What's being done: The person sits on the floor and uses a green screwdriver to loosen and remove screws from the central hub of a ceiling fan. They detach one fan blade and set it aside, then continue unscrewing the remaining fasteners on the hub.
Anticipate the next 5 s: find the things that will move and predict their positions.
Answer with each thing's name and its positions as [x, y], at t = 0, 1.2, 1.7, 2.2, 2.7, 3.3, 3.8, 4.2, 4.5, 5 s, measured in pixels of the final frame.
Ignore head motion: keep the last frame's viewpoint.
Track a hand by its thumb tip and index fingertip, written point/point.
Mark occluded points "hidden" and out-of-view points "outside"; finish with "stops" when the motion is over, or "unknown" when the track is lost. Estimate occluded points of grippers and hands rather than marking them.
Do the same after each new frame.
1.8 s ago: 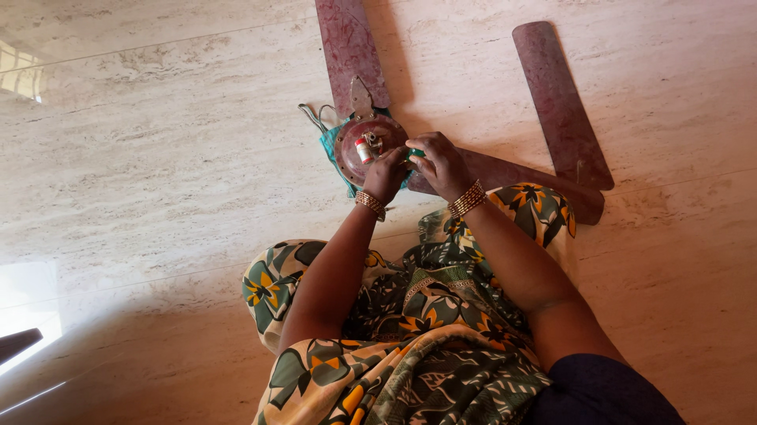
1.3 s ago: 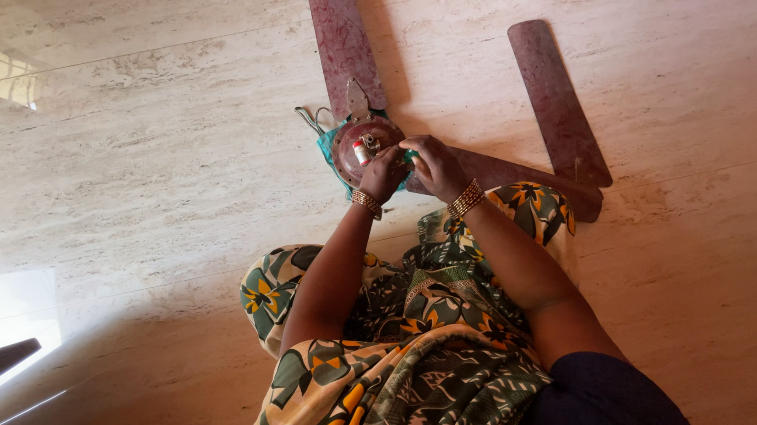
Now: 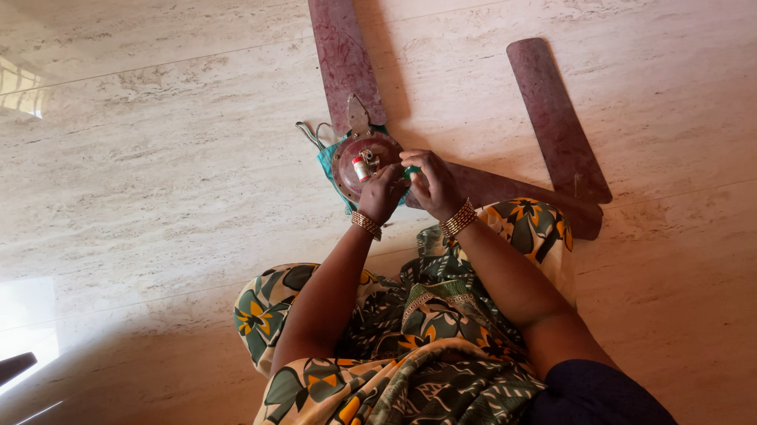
green screwdriver: [410, 172] [407, 175] [410, 176] [426, 156] [427, 158] [428, 158] [424, 156] [419, 158] stops
left hand: [407, 183]/[402, 166] [405, 183]/[400, 167] [402, 182]/[401, 167] [400, 173]/[400, 155] [401, 177]/[403, 160] [402, 176]/[401, 160] [400, 176]/[402, 160] [398, 174]/[397, 160] [351, 158]/[348, 143] [400, 173]/[400, 150]
right hand: [410, 175]/[406, 163] [413, 177]/[401, 162] [420, 175]/[401, 163] [424, 157]/[425, 141] [414, 161]/[430, 146] [411, 162]/[432, 147] [409, 161]/[425, 144] [418, 161]/[409, 138] [428, 160]/[413, 142] [417, 159]/[415, 145]

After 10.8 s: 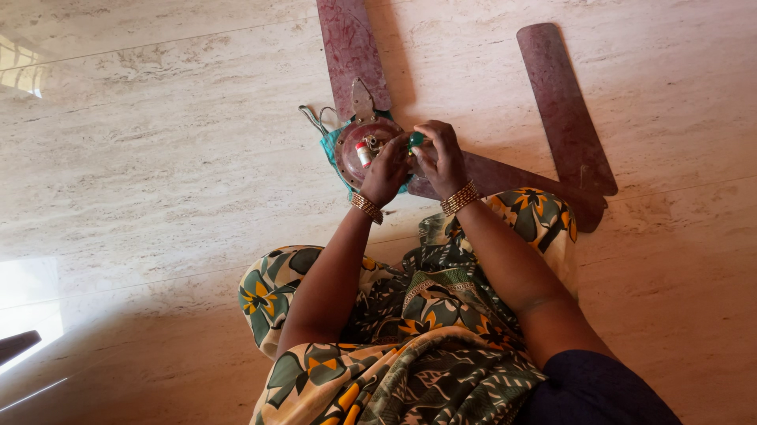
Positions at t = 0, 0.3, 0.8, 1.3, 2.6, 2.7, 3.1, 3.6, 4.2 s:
green screwdriver: [416, 141] [420, 140] [423, 141] [422, 141] [370, 129] [348, 123] [322, 123] stops
left hand: [409, 161]/[410, 134] [408, 161]/[411, 132] [408, 164]/[413, 139] [409, 163]/[411, 139] [380, 145]/[378, 131] [364, 137]/[364, 128] [342, 137]/[345, 127] stops
right hand: [416, 147]/[418, 127] [412, 151]/[424, 124] [424, 142]/[423, 122] [426, 143]/[423, 119] [416, 145]/[415, 134] [411, 155]/[412, 149] [407, 151]/[411, 148] [400, 169]/[407, 165] [407, 167]/[403, 164]

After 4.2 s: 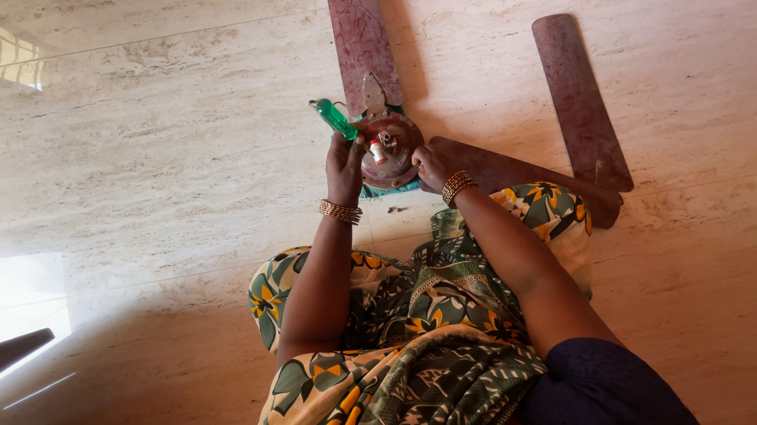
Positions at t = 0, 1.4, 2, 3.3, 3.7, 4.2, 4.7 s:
right hand: [421, 164]/[417, 161] [426, 150]/[428, 150] [460, 123]/[461, 119] [468, 118]/[468, 117] [476, 113]/[476, 111] [419, 185]/[431, 134] [417, 193]/[424, 147]

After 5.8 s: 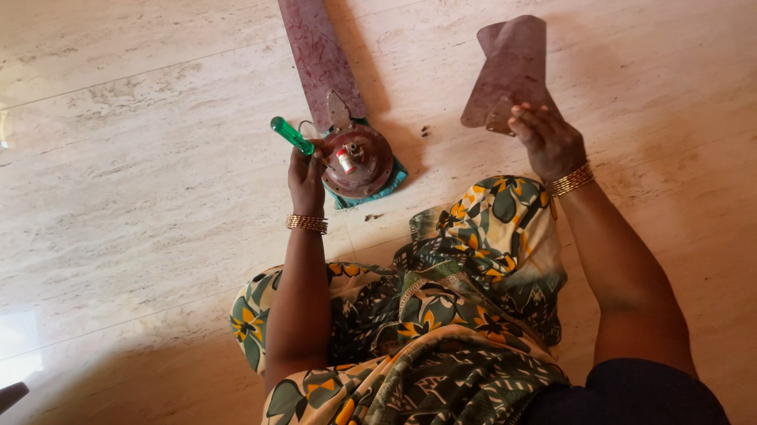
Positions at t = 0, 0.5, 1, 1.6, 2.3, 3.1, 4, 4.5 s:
green screwdriver: [296, 138] [300, 134] [296, 134] [296, 139] [260, 166] [336, 155] [339, 158] [334, 167]
maroon fan blade: [509, 77] [490, 57] [513, 71] [529, 85] [522, 85] stops
ceiling fan hub with blade: [356, 162] [356, 162] [356, 162] [356, 162] [356, 162] [356, 162] [370, 154] [368, 162]
left hand: [317, 152]/[319, 144] [319, 147]/[321, 138] [318, 147]/[319, 139] [316, 152]/[318, 145] [284, 178]/[286, 169] [344, 173]/[345, 173] [345, 177]/[352, 175] [341, 183]/[348, 183]
right hand: [518, 127]/[515, 119] [508, 130]/[492, 118] [536, 164]/[511, 156] [559, 170]/[547, 150] [531, 157]/[532, 136] [410, 160]/[415, 147] [409, 174]/[408, 164] [405, 186]/[403, 177]

